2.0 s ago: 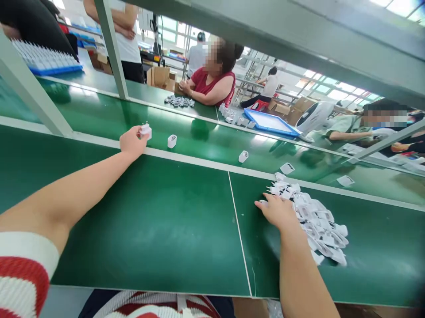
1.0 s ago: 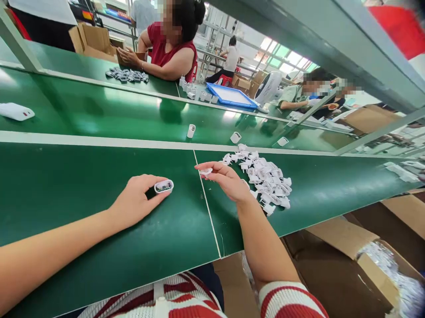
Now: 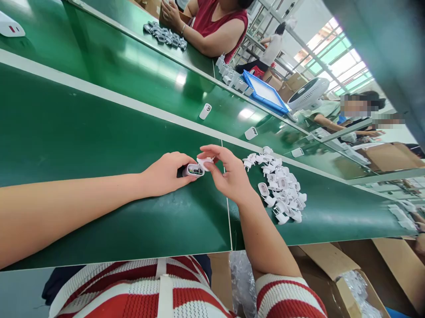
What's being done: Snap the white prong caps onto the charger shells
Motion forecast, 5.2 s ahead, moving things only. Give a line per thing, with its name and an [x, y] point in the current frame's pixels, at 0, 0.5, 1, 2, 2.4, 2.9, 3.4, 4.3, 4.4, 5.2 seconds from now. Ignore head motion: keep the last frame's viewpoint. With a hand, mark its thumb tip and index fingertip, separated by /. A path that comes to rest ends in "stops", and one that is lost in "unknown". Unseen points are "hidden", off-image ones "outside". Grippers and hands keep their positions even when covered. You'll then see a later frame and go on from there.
white charger shell: [193, 170] [190, 171] [188, 171] [186, 169] [191, 169] outside outside outside outside hidden
white prong cap: [205, 163] [197, 170] [194, 170] [191, 168] [198, 165] outside outside outside outside hidden
white charger shell: [205, 111] [205, 111] [205, 111] [205, 111] [205, 111] [205, 111] [150, 66] [194, 125] [195, 156] [183, 152]
white charger shell: [251, 133] [251, 133] [251, 133] [251, 133] [251, 133] [251, 133] [251, 133] [209, 125] [211, 160] [195, 157]
white charger shell: [297, 152] [297, 152] [297, 152] [297, 152] [297, 152] [297, 152] [297, 152] [297, 152] [297, 152] [249, 125]
white prong cap: hidden hidden hidden hidden hidden [243, 162] [240, 161] [234, 159] [225, 160] [230, 152]
left hand: [198, 178]/[198, 169] [197, 178]/[196, 170] [197, 178]/[196, 170] [194, 178]/[194, 170] [196, 169]/[195, 162] [110, 26]/[110, 49] [154, 82]/[150, 75] [205, 136]/[195, 128] [207, 169]/[200, 157] [250, 134]/[244, 121]
right hand: [206, 164]/[202, 152] [205, 169]/[196, 161] [202, 170]/[192, 165] [205, 169]/[193, 165] [209, 165]/[219, 138] [240, 160]/[244, 154] [239, 165]/[238, 158] [233, 162]/[232, 158] [228, 160]/[228, 155] [230, 156]/[232, 147]

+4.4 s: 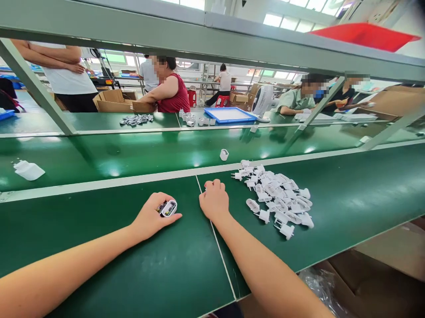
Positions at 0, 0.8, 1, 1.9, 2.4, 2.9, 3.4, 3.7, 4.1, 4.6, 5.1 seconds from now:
white charger shell: [224, 155] [214, 153] [214, 152] [177, 234] [172, 245] [170, 246] [165, 249] [164, 250] [161, 250] [159, 247] [152, 247]
white prong cap: [204, 193] [215, 180] [217, 179] [167, 225] [168, 249] [166, 247] [160, 252] [157, 255] [158, 252] [155, 248] [144, 250]
left hand: [179, 213]/[173, 203] [218, 159]/[210, 150] [217, 156]/[213, 153] [185, 238]/[183, 224] [187, 235]/[181, 229] [187, 236]/[180, 234] [186, 235]/[179, 234] [185, 236]/[178, 236] [184, 236]/[180, 234] [183, 240]/[182, 238] [182, 244]/[185, 233]
right hand: [206, 192]/[205, 187] [206, 187]/[205, 178] [207, 185]/[205, 178] [189, 206]/[189, 197] [179, 227]/[177, 220] [179, 224]/[177, 216] [181, 220]/[179, 212] [181, 220]/[180, 213] [179, 224]/[176, 217] [176, 230]/[174, 230] [180, 232]/[174, 229]

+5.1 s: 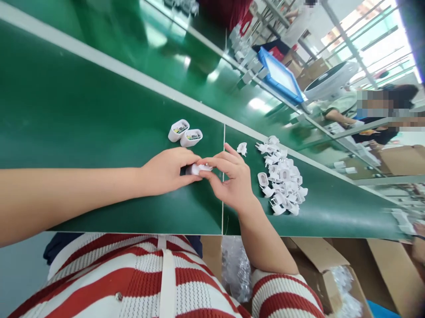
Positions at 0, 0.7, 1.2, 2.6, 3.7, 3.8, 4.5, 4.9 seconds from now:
white charger shell: [178, 130] [178, 130] [171, 128] [201, 172] [203, 169] [208, 169] [126, 18] outside
white charger shell: [193, 170] [134, 38] outside stops
white prong cap: [203, 168] [130, 24] outside stops
white prong cap: [242, 148] [249, 144] [238, 146] [209, 170] [216, 168] [219, 166] outside outside
white prong cap: hidden hidden hidden hidden hidden hidden [260, 157] [254, 145]
left hand: [202, 181]/[204, 173] [144, 49]/[126, 35] [178, 139]/[176, 128] [203, 179]/[203, 175] [205, 181]/[210, 169] [204, 177]/[210, 166] [139, 44]/[115, 6] [197, 150]/[192, 129]
right hand: [204, 170]/[199, 163] [250, 140]/[246, 136] [237, 150]/[234, 144] [218, 169]/[207, 166] [214, 171]/[202, 160] [220, 168]/[223, 143] [258, 155]/[263, 148] [248, 148]/[255, 140]

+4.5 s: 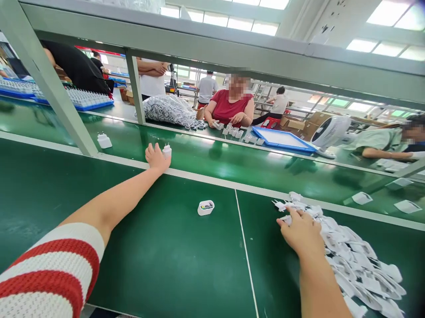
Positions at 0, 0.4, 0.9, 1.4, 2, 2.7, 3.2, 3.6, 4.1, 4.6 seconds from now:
white charger shell: [167, 154] [162, 161] stops
white charger shell: [206, 208] [205, 208] [214, 225] [213, 225] [207, 225] [204, 226] [203, 226] [207, 224] [182, 158] [171, 152]
white prong cap: [167, 148] [161, 157] stops
white prong cap: [286, 220] [263, 210] [234, 220] [224, 224] [208, 222] [207, 223] [206, 224] [209, 221] [187, 153] [172, 145]
left hand: [172, 156]/[162, 144] [211, 220]/[206, 201] [219, 233]/[217, 224] [217, 232]/[217, 225] [216, 233]/[216, 226] [215, 233]/[214, 230] [215, 232]/[215, 228] [214, 231]/[217, 223] [183, 161]/[180, 157] [172, 158]/[166, 152]
right hand: [282, 217]/[286, 208] [257, 213]/[264, 203] [235, 225]/[233, 207] [229, 225]/[226, 216] [218, 223]/[216, 212] [217, 223]/[212, 220] [218, 223]/[212, 223] [217, 223]/[209, 217] [250, 204]/[264, 192] [269, 203]/[287, 203]

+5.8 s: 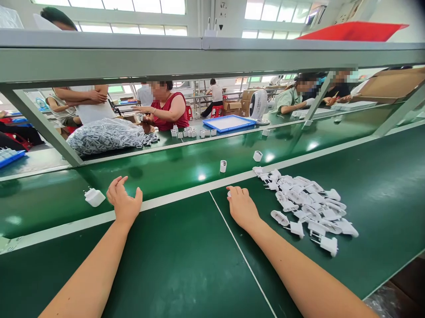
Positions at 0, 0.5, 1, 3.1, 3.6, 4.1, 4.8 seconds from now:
white charger shell: [223, 166] [223, 166] [213, 168] [187, 235] stops
white prong cap: [230, 193] [225, 196] [232, 198] [212, 210] [212, 209] [216, 209] [207, 214]
left hand: [139, 187]/[128, 178] [178, 185]/[174, 176] [210, 174]/[203, 170] unknown
right hand: [232, 196]/[227, 190] [219, 199]/[215, 194] [223, 199]/[217, 197] [212, 206]/[209, 202] [210, 206]/[210, 201] [218, 200]/[210, 194] [211, 206]/[209, 204]

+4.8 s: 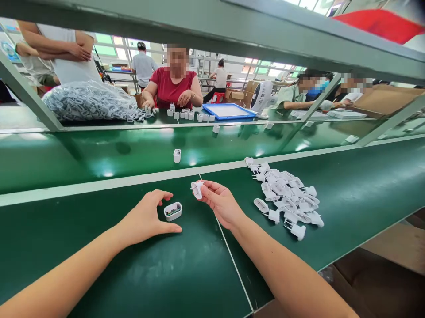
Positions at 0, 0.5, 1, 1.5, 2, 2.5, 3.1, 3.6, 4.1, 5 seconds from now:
white charger shell: [173, 211] [175, 213] [172, 214] [171, 213] [147, 189] [74, 162] [51, 175] stops
white prong cap: [197, 189] [169, 210] [164, 213] [164, 211] [140, 186] [66, 155] [47, 164] [47, 164] hidden hidden
white charger shell: [177, 155] [177, 155] [177, 155] [177, 155] [177, 155] [177, 155] [176, 198] [171, 221] [155, 229] [147, 231]
white prong cap: hidden [213, 194] [213, 194] [213, 194] [213, 194] [212, 187] [202, 188] [190, 198] [181, 217] [179, 217]
left hand: [180, 222]/[173, 197] [183, 218]/[181, 211] [183, 219]/[182, 214] [183, 217]/[181, 214] [157, 189]/[155, 184] [102, 157]/[75, 151] [178, 201]/[178, 192] [191, 222]/[191, 214] [192, 222]/[191, 216] [191, 222]/[189, 220]
right hand: [201, 185]/[198, 184] [181, 207]/[177, 201] [181, 206]/[173, 208] [180, 205]/[176, 208] [198, 198]/[202, 176] [211, 187]/[209, 186] [200, 182]/[200, 185] [193, 198]/[192, 192] [189, 212]/[180, 210] [192, 210]/[182, 212]

